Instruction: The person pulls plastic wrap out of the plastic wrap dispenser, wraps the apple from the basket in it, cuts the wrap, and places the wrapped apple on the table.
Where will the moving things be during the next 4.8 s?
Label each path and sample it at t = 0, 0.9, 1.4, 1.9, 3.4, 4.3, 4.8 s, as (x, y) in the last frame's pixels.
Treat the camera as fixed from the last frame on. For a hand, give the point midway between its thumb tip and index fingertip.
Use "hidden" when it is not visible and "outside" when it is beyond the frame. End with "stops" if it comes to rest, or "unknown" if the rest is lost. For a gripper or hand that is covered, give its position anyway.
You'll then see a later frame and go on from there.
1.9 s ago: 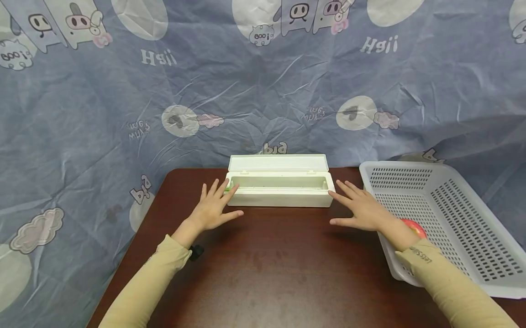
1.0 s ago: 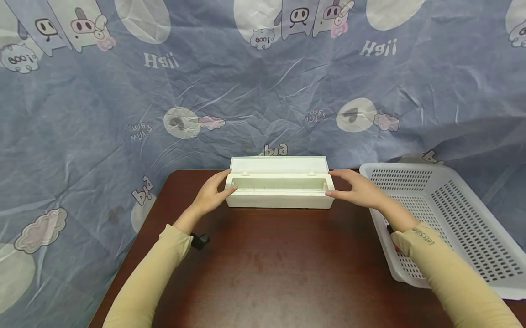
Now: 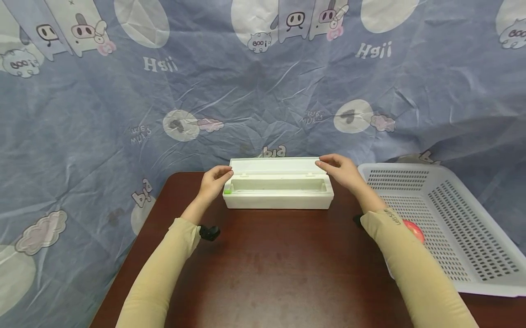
left hand: (238, 170) (237, 179) (241, 185) (244, 188) (243, 185) (240, 183) (240, 182)
right hand: (325, 160) (327, 178) (325, 185) (325, 189) (323, 191) (327, 187) (327, 184)

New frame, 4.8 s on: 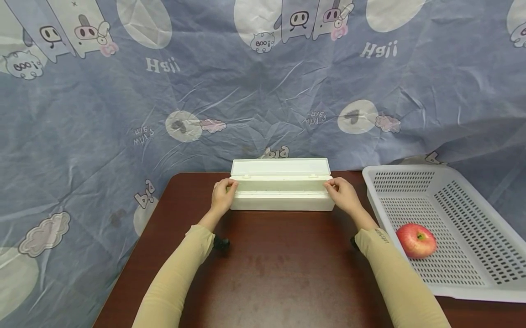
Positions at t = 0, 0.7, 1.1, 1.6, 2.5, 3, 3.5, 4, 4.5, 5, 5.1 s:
clear plastic wrap sheet: (281, 188) (282, 186) (283, 185) (282, 181) (282, 175) (282, 173) (282, 173) (282, 170) (282, 164) (283, 157) (283, 156)
left hand: (243, 183) (243, 182) (242, 178) (241, 170) (238, 155) (238, 153) (238, 153) (238, 147) (235, 136) (233, 124) (234, 123)
right hand: (332, 185) (334, 182) (335, 179) (336, 168) (338, 153) (339, 151) (338, 151) (339, 145) (342, 133) (345, 122) (346, 121)

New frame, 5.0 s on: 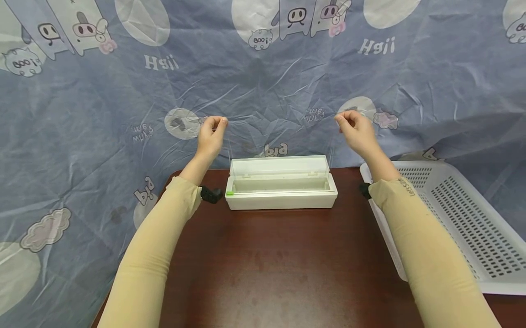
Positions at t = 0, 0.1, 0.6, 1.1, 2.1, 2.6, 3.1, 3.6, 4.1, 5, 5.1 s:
clear plastic wrap sheet: (281, 153) (282, 153) (280, 152) (280, 152) (280, 152) (279, 152) (279, 148) (279, 139) (279, 133) (279, 126) (279, 127)
left hand: (232, 121) (232, 119) (231, 119) (231, 119) (232, 119) (230, 119) (228, 110) (221, 91) (217, 80) (205, 62) (203, 65)
right hand: (343, 118) (343, 117) (342, 116) (341, 115) (338, 115) (340, 114) (341, 105) (347, 85) (350, 74) (362, 54) (363, 58)

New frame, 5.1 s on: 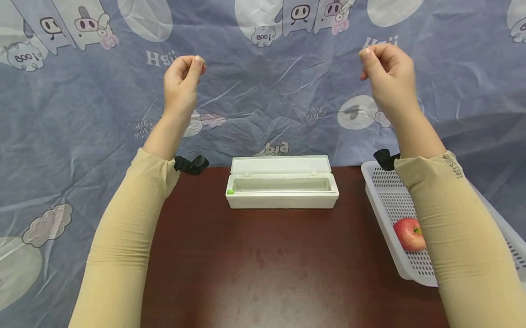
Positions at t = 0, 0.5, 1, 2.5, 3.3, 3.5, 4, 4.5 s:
clear plastic wrap sheet: (282, 124) (282, 144) (290, 168) (285, 251) (285, 263) stops
left hand: (207, 61) (195, 98) (193, 151) (209, 278) (215, 309) (218, 314) (224, 311) (232, 311)
right hand: (368, 56) (381, 106) (408, 156) (383, 290) (366, 315) (360, 320) (354, 319) (357, 324)

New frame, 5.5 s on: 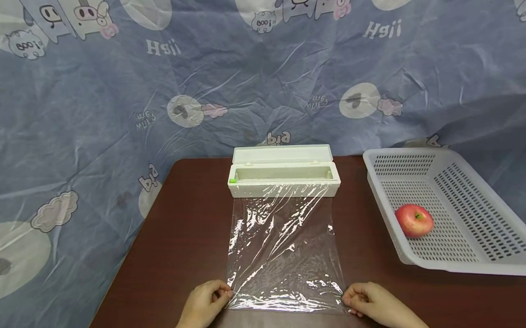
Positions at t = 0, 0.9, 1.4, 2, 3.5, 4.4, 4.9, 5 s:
right hand: (353, 305) (354, 296) (372, 284) (433, 245) (437, 194) (418, 204) (420, 209) (421, 212)

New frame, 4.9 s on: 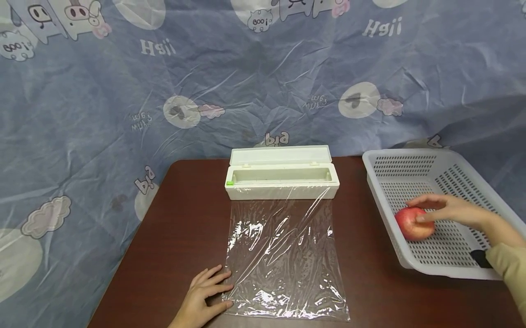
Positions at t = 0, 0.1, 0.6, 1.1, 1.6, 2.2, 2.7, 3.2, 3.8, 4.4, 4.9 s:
red apple: (414, 223) (414, 223) (414, 224) (414, 224) (415, 225) (415, 224) (416, 214) (416, 204) (409, 198) (381, 198) (352, 214)
right hand: (421, 212) (422, 214) (422, 216) (421, 216) (420, 218) (421, 216) (425, 205) (426, 196) (422, 189) (393, 190) (362, 203)

